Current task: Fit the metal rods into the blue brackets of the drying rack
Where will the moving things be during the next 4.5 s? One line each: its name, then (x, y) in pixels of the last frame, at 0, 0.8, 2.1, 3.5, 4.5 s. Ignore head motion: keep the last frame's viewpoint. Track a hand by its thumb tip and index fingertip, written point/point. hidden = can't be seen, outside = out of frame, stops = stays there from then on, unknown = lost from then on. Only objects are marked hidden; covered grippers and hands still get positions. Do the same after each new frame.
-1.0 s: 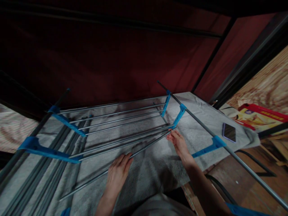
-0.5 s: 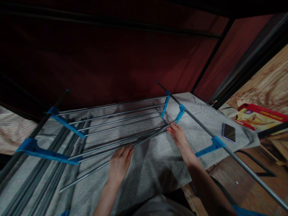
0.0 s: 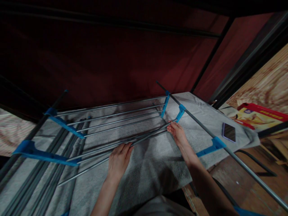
gray metal rod: (125, 149) (124, 146) (122, 142) (123, 141) (130, 136)
left hand: (132, 148)/(132, 144) (131, 145)/(131, 140) (130, 141)/(130, 136) (130, 140)/(131, 136) (54, 167)/(38, 170)
right hand: (170, 122)/(171, 124) (171, 123)/(172, 123) (176, 126)/(178, 119) (172, 131)/(178, 121) (146, 134)/(141, 132)

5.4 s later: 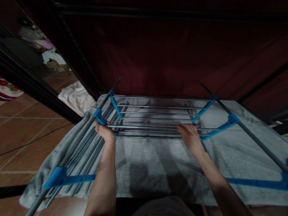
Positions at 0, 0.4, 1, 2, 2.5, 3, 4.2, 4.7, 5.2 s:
right hand: (179, 131)/(175, 128) (179, 131)/(174, 128) (179, 131)/(174, 128) (179, 131)/(175, 128) (178, 131)/(174, 128) (179, 131)/(174, 128) (179, 130)/(174, 127) (172, 131)/(171, 127) (171, 129)/(172, 130)

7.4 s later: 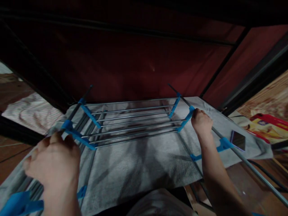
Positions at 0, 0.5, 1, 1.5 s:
left hand: (71, 135)/(59, 136) (61, 134)/(59, 143) (69, 129)/(62, 136) (70, 127)/(62, 132)
right hand: (196, 113)/(196, 114) (195, 113)/(195, 114) (191, 111)/(193, 113) (191, 110)/(193, 111)

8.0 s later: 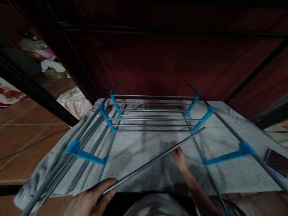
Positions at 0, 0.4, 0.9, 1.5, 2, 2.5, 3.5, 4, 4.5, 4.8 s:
gray metal rod: hidden (148, 158) (147, 157) (147, 148) (148, 148) (147, 149) (145, 150) (143, 150) (144, 146) (146, 142)
right hand: (172, 149)/(170, 145) (179, 151)/(178, 148) (178, 147)/(177, 147) (186, 145)/(186, 145) (184, 146)/(184, 146) (182, 145)/(182, 144) (183, 144)/(181, 144) (180, 144)/(180, 145) (184, 139)/(184, 139) (186, 133)/(186, 134)

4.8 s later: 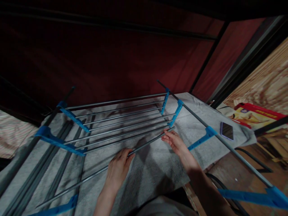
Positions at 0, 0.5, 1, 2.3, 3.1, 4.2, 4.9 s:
gray metal rod: (125, 157) (124, 147) (128, 149) (135, 147) (133, 152) (130, 144) (131, 138)
left hand: (133, 154)/(133, 152) (134, 144)/(133, 142) (135, 145)/(135, 142) (138, 148)/(140, 144) (134, 154)/(134, 151) (133, 143)/(131, 141) (135, 137)/(133, 135)
right hand: (165, 132)/(166, 132) (167, 124)/(167, 123) (168, 125)/(169, 126) (166, 126)/(166, 127) (168, 131)/(167, 131) (165, 117)/(165, 118) (166, 112)/(168, 114)

